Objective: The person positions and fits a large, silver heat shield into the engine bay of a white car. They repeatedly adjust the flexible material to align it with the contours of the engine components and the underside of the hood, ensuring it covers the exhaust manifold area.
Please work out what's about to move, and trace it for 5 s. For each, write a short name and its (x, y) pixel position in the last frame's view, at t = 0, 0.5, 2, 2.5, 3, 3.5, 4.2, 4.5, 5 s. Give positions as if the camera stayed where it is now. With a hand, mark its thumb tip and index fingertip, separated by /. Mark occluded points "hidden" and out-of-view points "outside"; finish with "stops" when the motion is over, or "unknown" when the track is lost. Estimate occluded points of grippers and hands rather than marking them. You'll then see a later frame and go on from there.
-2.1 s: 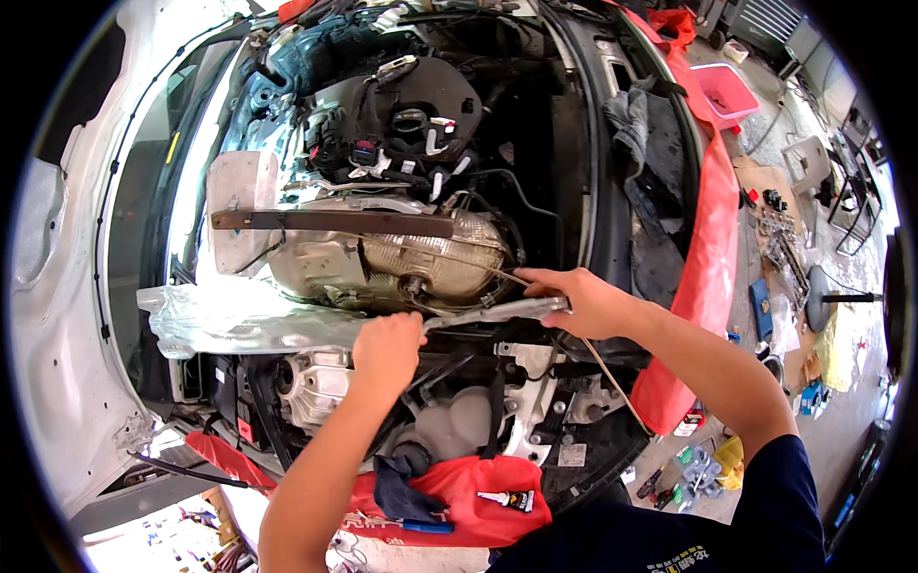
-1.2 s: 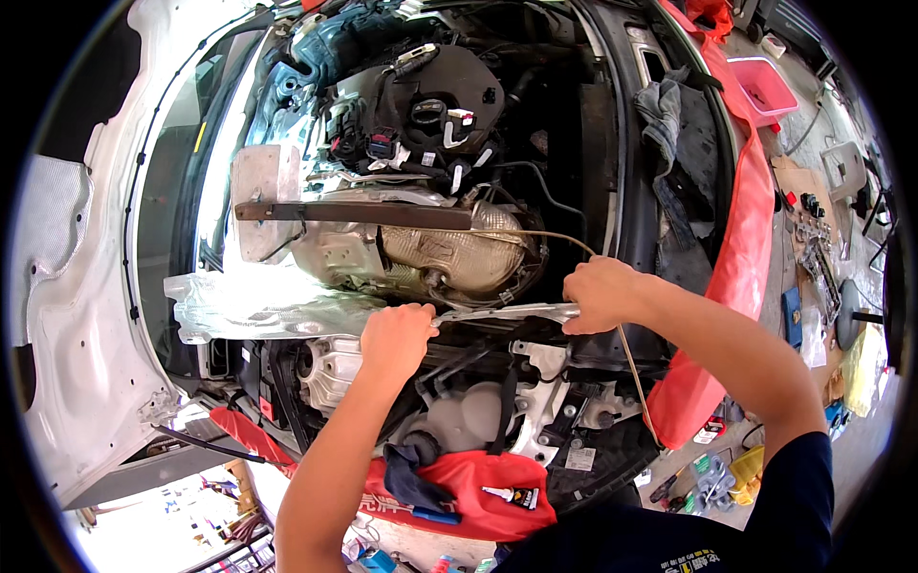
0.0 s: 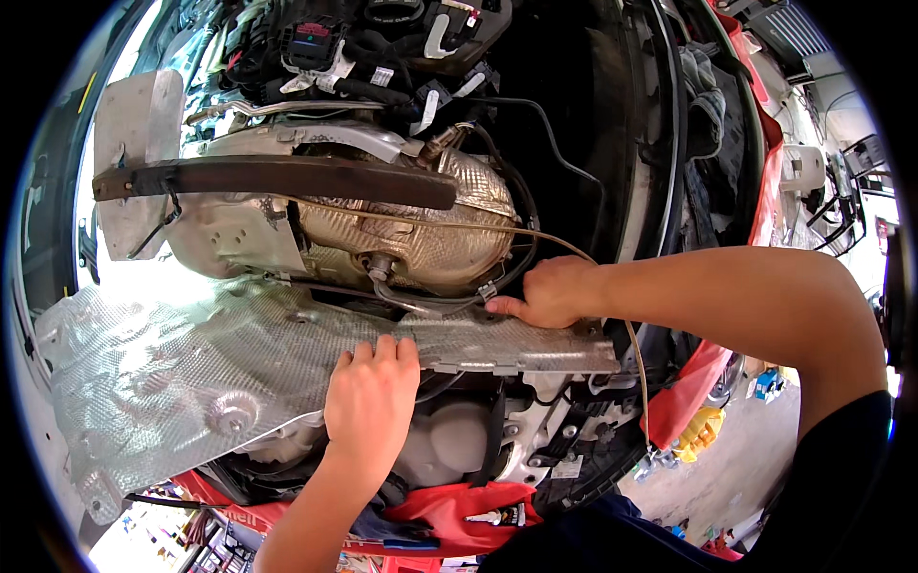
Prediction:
silver embossed heat shield: (287, 358) (219, 351) (227, 343) (232, 338) (248, 334) (248, 325) (258, 319) stops
right hand: (489, 300)/(555, 309) (516, 374)/(525, 347) (529, 315)/(522, 306) (527, 329)/(521, 311) (516, 327)/(515, 312) (529, 317)/(529, 307) (509, 310)/(503, 301) (515, 298)/(510, 289) (533, 316)/(531, 305)

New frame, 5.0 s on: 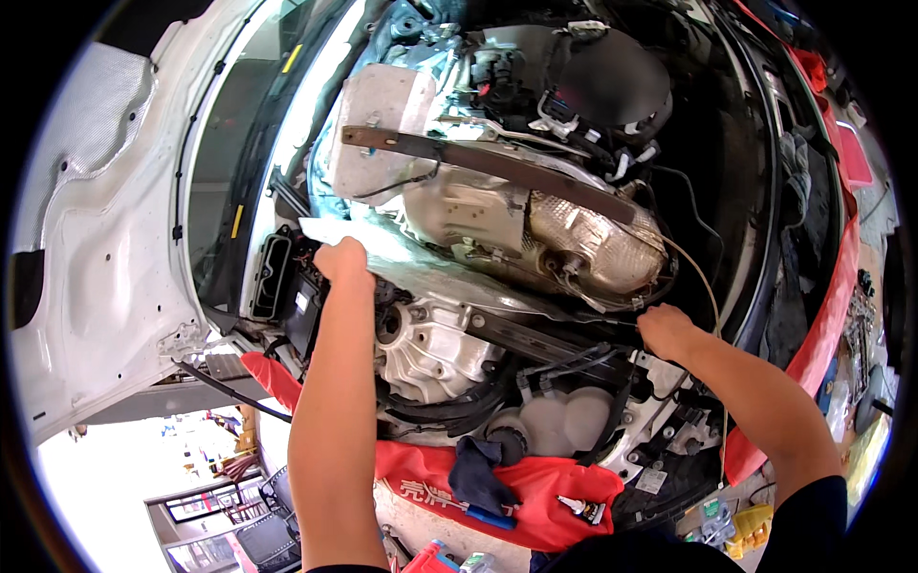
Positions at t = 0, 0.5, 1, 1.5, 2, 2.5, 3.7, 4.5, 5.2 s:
silver embossed heat shield: (448, 282) (437, 275) (454, 275) (458, 281) (461, 264) (378, 259) (360, 249) stops
left hand: (350, 238)/(348, 232) (358, 230)/(334, 245) (344, 228)/(336, 233) (337, 235)/(332, 235) (384, 215)/(357, 227) (310, 220)/(304, 212) (328, 217)/(302, 204) (325, 224)/(304, 206) (317, 226)/(299, 210)
right hand: (651, 344)/(651, 336) (623, 329)/(630, 323) (639, 315)/(635, 315) (643, 336)/(640, 337) (654, 326)/(660, 314) (418, 290)/(434, 269) (431, 273)/(432, 280) (429, 282)/(433, 291) (432, 304)/(429, 299)

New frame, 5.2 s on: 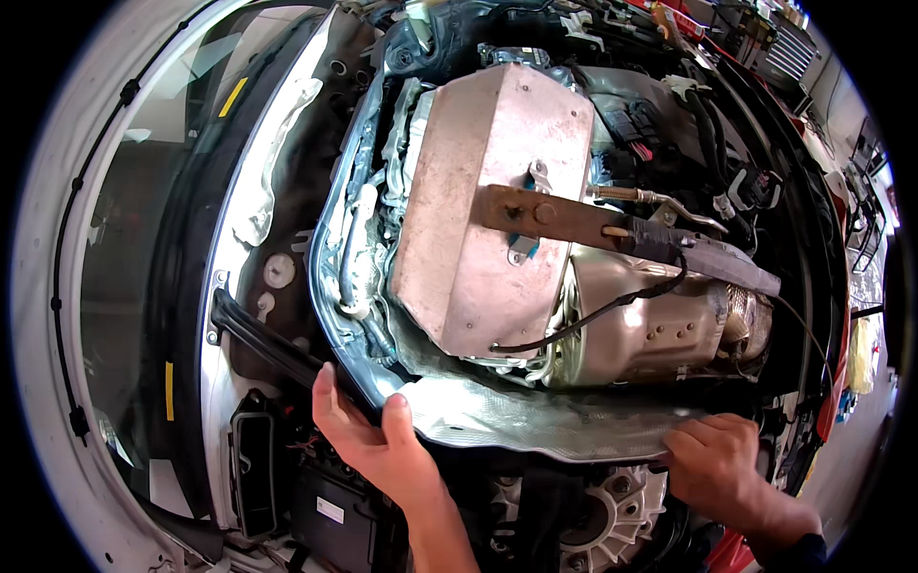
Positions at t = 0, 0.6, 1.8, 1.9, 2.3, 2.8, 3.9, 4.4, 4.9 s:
silver embossed heat shield: (531, 427) (549, 422) (534, 422) (549, 411) (559, 416) (557, 421) (538, 410) (537, 422) (534, 421)
left hand: (386, 400)/(325, 368) (393, 395)/(341, 363) (354, 376)/(336, 354) (356, 371)/(334, 352) (349, 371)/(332, 349) (356, 362)/(334, 343) (389, 378)/(398, 400) (399, 387)/(387, 395) (405, 388)/(373, 376)
right hand: (677, 459)/(690, 455) (671, 463)/(681, 452) (684, 434)/(702, 433) (684, 419)/(698, 417) (685, 426)/(690, 424) (681, 447)/(680, 442) (696, 421)/(698, 422) (686, 447)/(692, 448) (664, 438)/(673, 438)

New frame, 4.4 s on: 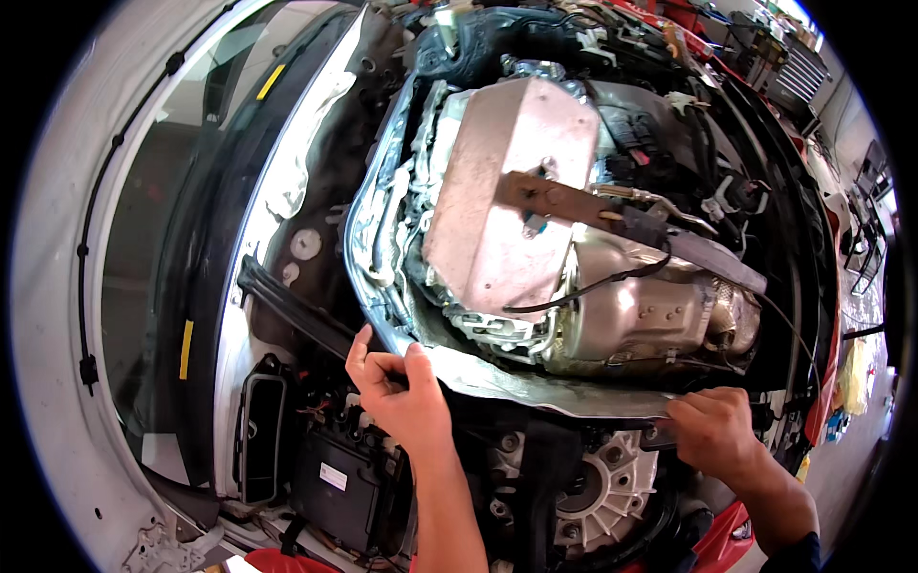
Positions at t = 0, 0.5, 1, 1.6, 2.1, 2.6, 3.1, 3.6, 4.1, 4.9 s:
silver embossed heat shield: (538, 391) (535, 394) (538, 385) (552, 389) (538, 393) (544, 398) (570, 395) stops
work lamp with rusty handle and cord: (567, 203) (567, 203) (567, 203) (567, 203) (567, 203) (567, 203) (551, 179) (596, 57) (558, 61) (567, 91)
left hand: (413, 348)/(401, 355) (417, 350)/(388, 337) (427, 341)/(415, 326) (427, 367)/(446, 359) (418, 375)/(438, 367) (421, 379)/(439, 356) (441, 425)/(394, 399) (408, 235)/(403, 236) (384, 219)/(377, 223) (397, 209)/(389, 212)
right hand: (676, 423)/(682, 422) (655, 416)/(664, 416) (653, 412)/(660, 407) (677, 416)/(672, 408) (667, 420)/(661, 414) (658, 407)/(656, 375) (718, 265)/(727, 239) (720, 251)/(731, 237) (721, 256)/(734, 241) (715, 261)/(731, 244)

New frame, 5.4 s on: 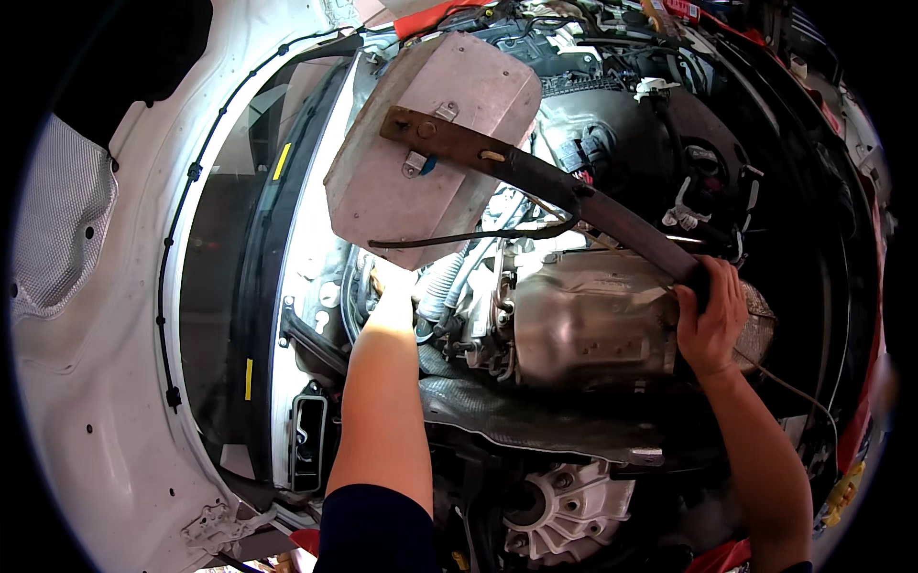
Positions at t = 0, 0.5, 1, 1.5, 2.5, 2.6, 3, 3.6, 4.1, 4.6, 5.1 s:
silver embossed heat shield: (524, 421) (524, 421) (524, 421) (524, 421) (500, 413) (503, 413) (499, 412) (490, 414) stops
work lamp with rusty handle and cord: (480, 153) (466, 166) (475, 166) (477, 179) (427, 205) stops
left hand: (408, 243)/(404, 243) (400, 261)/(398, 260) (414, 268)/(413, 264) (396, 290)/(398, 282) (460, 411)/(442, 404) (459, 409)/(442, 402) (456, 411)/(437, 408) (448, 408)/(432, 406) (445, 416)/(430, 412) stops
right hand: (680, 281)/(702, 257) (673, 283)/(695, 258) (676, 283)/(697, 258) (667, 282)/(690, 254) (569, 471)/(583, 438) (580, 459)/(593, 440) (589, 442)/(601, 441) (582, 443)/(596, 442) (579, 465)/(578, 455) (581, 459)/(585, 453) (579, 458)/(589, 456)

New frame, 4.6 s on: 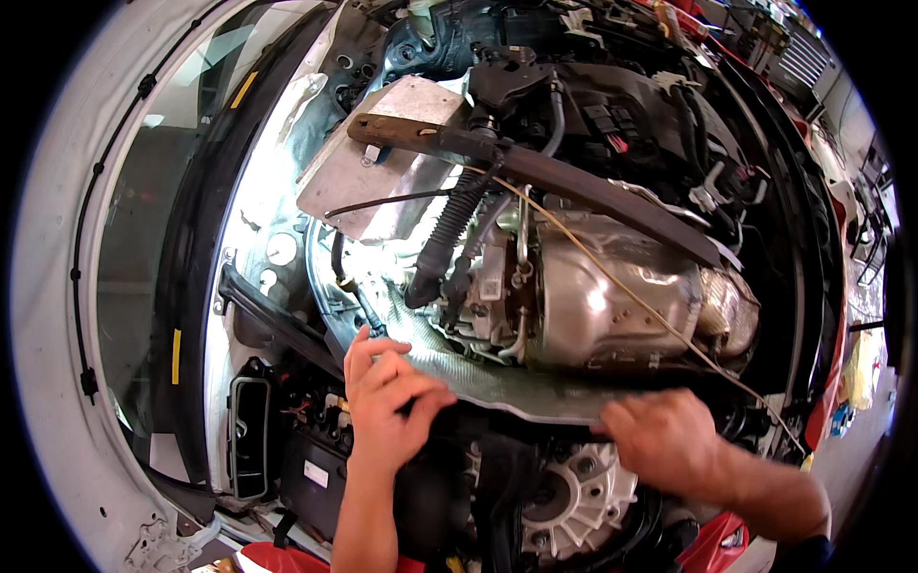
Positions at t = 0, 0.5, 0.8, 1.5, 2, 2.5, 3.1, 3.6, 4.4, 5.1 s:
silver embossed heat shield: (495, 388) (501, 392) (491, 393) (501, 404) (523, 410) (539, 397) (548, 373) (568, 388) (569, 400) (549, 402)
left hand: (444, 391)/(433, 388) (446, 398)/(434, 388) (400, 385)/(408, 369) (396, 349)/(397, 367) (383, 352)/(390, 371) (356, 385)/(366, 407) (456, 410)/(413, 410) (477, 449)/(411, 397) (476, 445)/(416, 398) (449, 436)/(395, 399)
right hand: (614, 438)/(620, 431) (611, 437)/(624, 434) (618, 445)/(619, 440) (618, 429)/(645, 412) (654, 446)/(667, 425) (662, 455)/(658, 439) (680, 425)/(669, 421) (659, 424)/(653, 409) (657, 440)/(655, 417) (640, 437)/(629, 413)

